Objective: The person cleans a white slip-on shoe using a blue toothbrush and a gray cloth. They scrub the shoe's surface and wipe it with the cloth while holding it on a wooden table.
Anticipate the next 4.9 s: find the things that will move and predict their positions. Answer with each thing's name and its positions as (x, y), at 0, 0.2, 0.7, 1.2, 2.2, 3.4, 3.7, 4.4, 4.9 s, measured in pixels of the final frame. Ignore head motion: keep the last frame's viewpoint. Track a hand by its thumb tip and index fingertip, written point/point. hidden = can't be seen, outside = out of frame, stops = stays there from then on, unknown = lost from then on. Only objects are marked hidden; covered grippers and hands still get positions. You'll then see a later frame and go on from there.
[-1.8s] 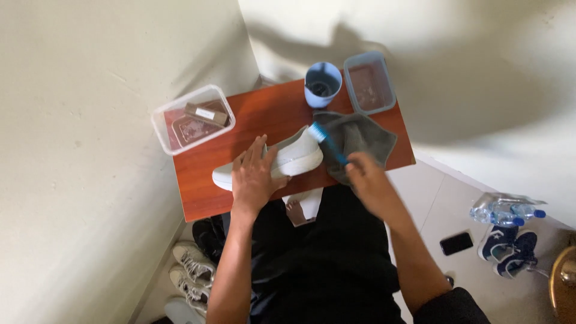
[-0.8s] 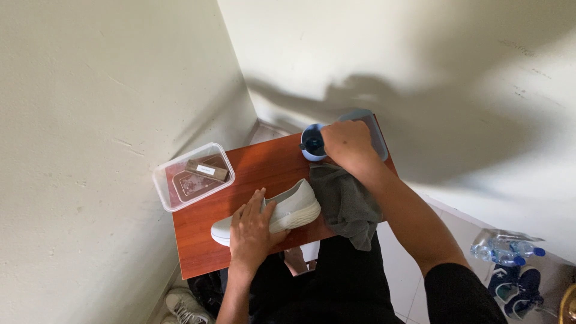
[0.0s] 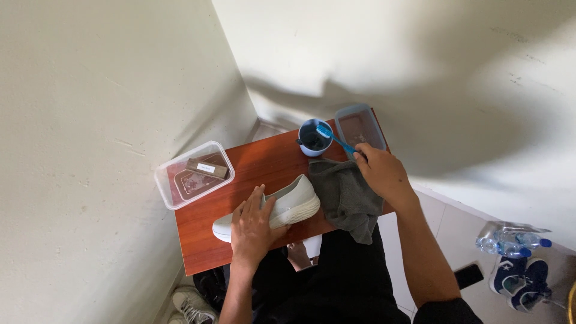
blue toothbrush: (339, 142) (343, 140) (332, 184) (316, 207) (319, 207) (298, 223) (320, 204) (299, 226) (313, 214)
right hand: (356, 153)/(354, 150) (358, 149)/(356, 147) (347, 204)/(346, 193) (329, 225)/(327, 214) (329, 230)/(327, 214) (312, 242)/(309, 227) (331, 227)/(329, 211) (313, 247)/(309, 230) (325, 236)/(323, 218)

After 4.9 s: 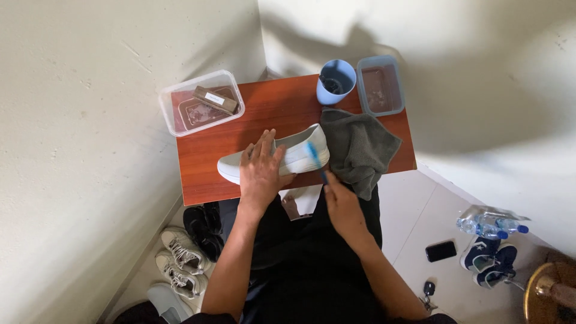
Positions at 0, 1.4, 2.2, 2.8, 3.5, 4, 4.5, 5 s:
blue toothbrush: (319, 164) (306, 165) (326, 153) (313, 171) (297, 169) (304, 170) (334, 154) (361, 100)
left hand: (293, 176)/(283, 149) (294, 174)/(283, 150) (294, 175)/(283, 150) (292, 175)/(282, 149) (290, 177)/(281, 150) (291, 176)/(279, 155) (292, 171)/(273, 158) (288, 170)/(278, 168)
right hand: (328, 186)/(327, 169) (317, 192)/(315, 174) (334, 177)/(335, 161) (324, 194)/(321, 179) (309, 193)/(306, 176) (318, 192)/(315, 177) (341, 180)/(341, 169) (370, 125)/(371, 108)

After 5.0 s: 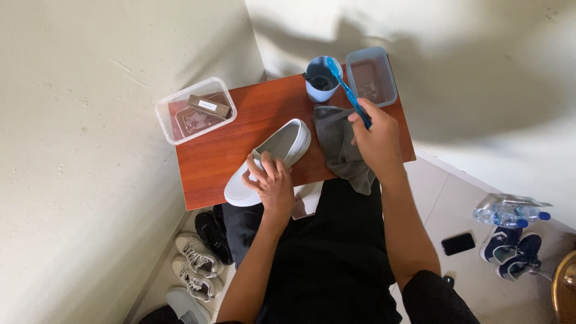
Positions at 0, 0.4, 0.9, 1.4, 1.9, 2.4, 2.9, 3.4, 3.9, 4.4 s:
blue toothbrush: (349, 94) (338, 85) (330, 89) stops
gray cloth: (344, 147) (344, 147) (344, 147) (356, 135) (364, 138) (348, 140) (345, 141) (338, 143) stops
left hand: (287, 169)/(275, 167) (285, 173)/(279, 163) (313, 174)/(303, 159) (364, 170)/(368, 153) (322, 168)/(320, 155) (282, 171)/(277, 177) (284, 175)/(273, 167) (283, 164)/(275, 166) (266, 156)/(261, 163) (250, 153)/(250, 163)
right hand: (359, 118)/(359, 100) (344, 91)/(346, 72) (379, 106)/(388, 94) (380, 151)/(389, 143) (389, 141)/(392, 149) (338, 134)/(341, 126) (302, 137)/(299, 119) (287, 161)/(280, 143) (294, 176)/(288, 162) (318, 122)/(319, 111)

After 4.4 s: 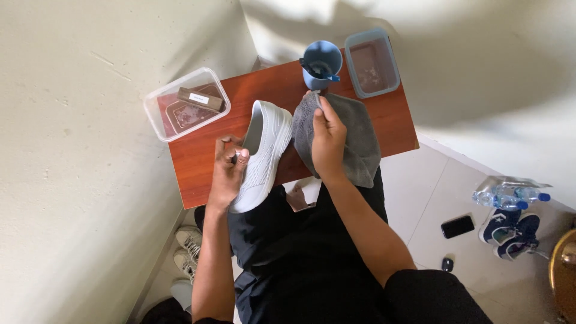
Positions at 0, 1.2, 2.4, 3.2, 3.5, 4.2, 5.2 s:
white slip-on shoe: (260, 156) (265, 155) (260, 156) (260, 156) (261, 155) (265, 155) (264, 140)
blue toothbrush: (329, 77) (329, 77) (329, 77) (348, 89) (342, 88) (344, 89) (283, 147)
gray cloth: (342, 140) (331, 143) (332, 133) (336, 140) stops
left hand: (247, 150)/(248, 159) (266, 152)/(258, 156) (349, 166)/(346, 145) (269, 165)/(246, 147) (278, 190)/(245, 159) (275, 186)/(242, 151) (289, 183)/(247, 140)
right hand: (318, 115)/(319, 102) (362, 127)/(363, 116) (327, 94)/(350, 64) (365, 112)/(361, 103) (371, 112)/(369, 109) (355, 115)/(354, 102) (300, 151)/(315, 162)

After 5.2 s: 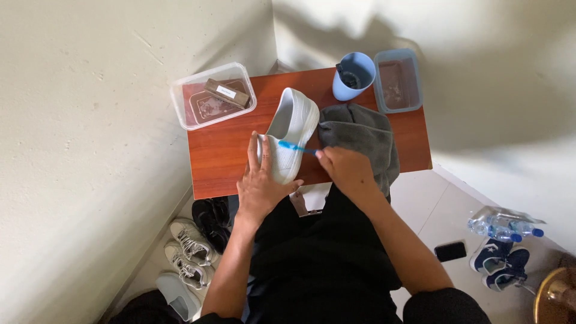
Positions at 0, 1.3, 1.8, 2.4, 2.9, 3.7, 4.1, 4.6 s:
blue toothbrush: (300, 148) (304, 146) (291, 165) (305, 145) (290, 159) (309, 143) (309, 141) (296, 156)
right hand: (317, 154)/(330, 167) (319, 155)/(331, 168) (309, 170)/(322, 180) (317, 158)/(328, 170) (307, 164)/(320, 175) (323, 155)/(332, 168) (323, 153)/(326, 174) (309, 170)/(317, 179)

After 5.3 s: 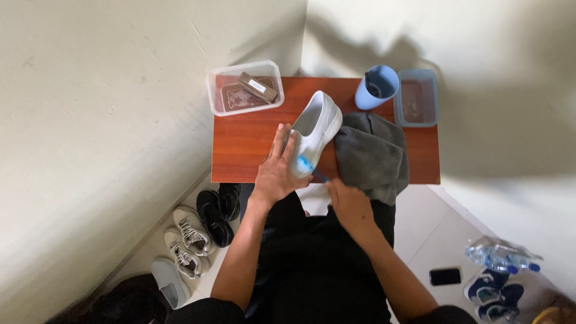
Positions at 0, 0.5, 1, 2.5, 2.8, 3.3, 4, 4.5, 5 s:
blue toothbrush: (315, 172) (308, 174) (313, 155) (323, 152) (319, 144) (328, 134) (320, 158) (310, 164) (331, 143)
right hand: (326, 184)/(336, 198) (320, 184)/(329, 201) (322, 171)/(328, 185) (332, 166)/(329, 185) (327, 159)/(324, 177) (338, 147)/(335, 164) (333, 167)/(339, 186) (323, 175)/(329, 191) (341, 157)/(341, 175)

